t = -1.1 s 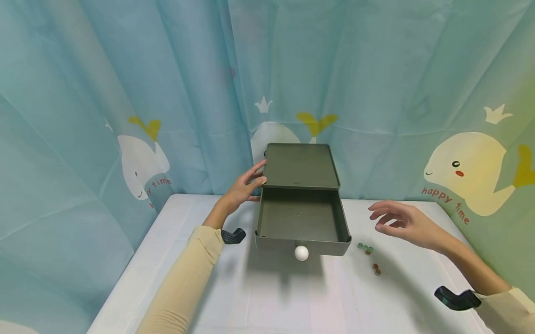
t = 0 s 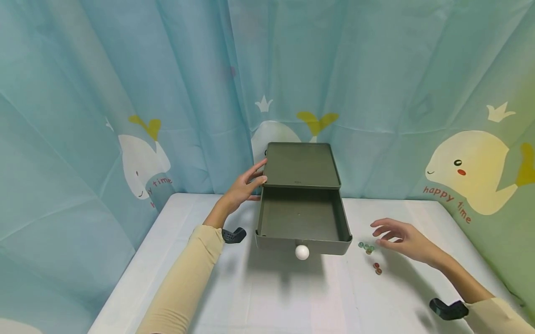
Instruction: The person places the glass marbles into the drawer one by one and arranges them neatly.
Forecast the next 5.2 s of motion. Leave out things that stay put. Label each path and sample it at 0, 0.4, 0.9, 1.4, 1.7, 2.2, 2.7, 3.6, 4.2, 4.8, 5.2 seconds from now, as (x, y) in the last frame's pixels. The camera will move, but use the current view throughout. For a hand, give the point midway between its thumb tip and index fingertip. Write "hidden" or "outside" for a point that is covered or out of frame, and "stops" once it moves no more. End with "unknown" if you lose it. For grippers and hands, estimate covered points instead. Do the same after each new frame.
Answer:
green glass marble: (372, 248) (372, 248) (372, 248) (372, 248) (372, 247) (372, 247) (372, 247) (372, 248) (372, 247) (375, 232) (378, 220)
right hand: (375, 236) (373, 242) (373, 246) (374, 250) (373, 250) (373, 251) (373, 251) (373, 251) (373, 249) (376, 236) (379, 224)

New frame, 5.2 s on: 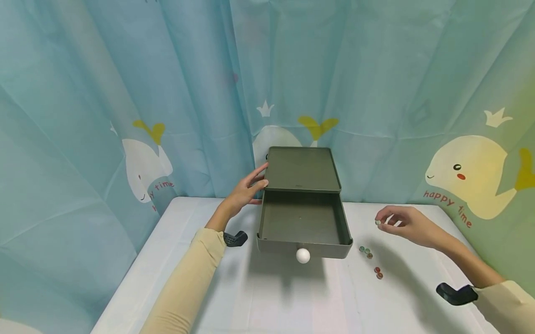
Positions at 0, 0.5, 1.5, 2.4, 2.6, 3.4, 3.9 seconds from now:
green glass marble: (378, 223) (382, 211) (386, 197) (370, 188) (361, 187) (330, 186) (312, 187)
right hand: (379, 227) (383, 216) (389, 204) (373, 194) (364, 193) (333, 189) (313, 191)

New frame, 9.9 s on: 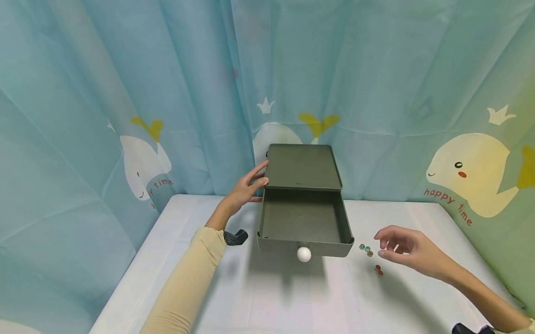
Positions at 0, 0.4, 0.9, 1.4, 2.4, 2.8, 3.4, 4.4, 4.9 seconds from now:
amber glass marble: (380, 273) (380, 273) (380, 273) (380, 273) (382, 274) (383, 275) (386, 268) (385, 251) (387, 236)
right hand: (380, 249) (380, 266) (383, 274) (381, 277) (382, 277) (383, 277) (386, 269) (386, 255) (387, 241)

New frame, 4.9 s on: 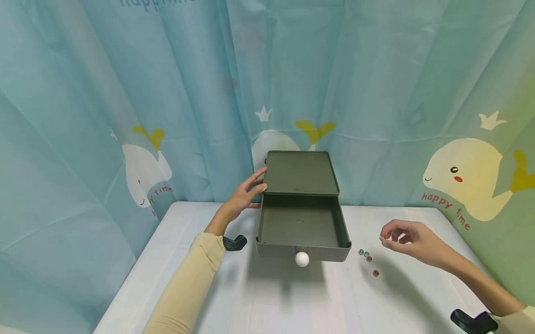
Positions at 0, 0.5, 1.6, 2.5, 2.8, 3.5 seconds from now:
amber glass marble: (383, 238) (381, 220) (379, 195) (336, 179) (318, 178) (282, 187)
right hand: (384, 244) (384, 226) (382, 201) (339, 184) (320, 183) (284, 191)

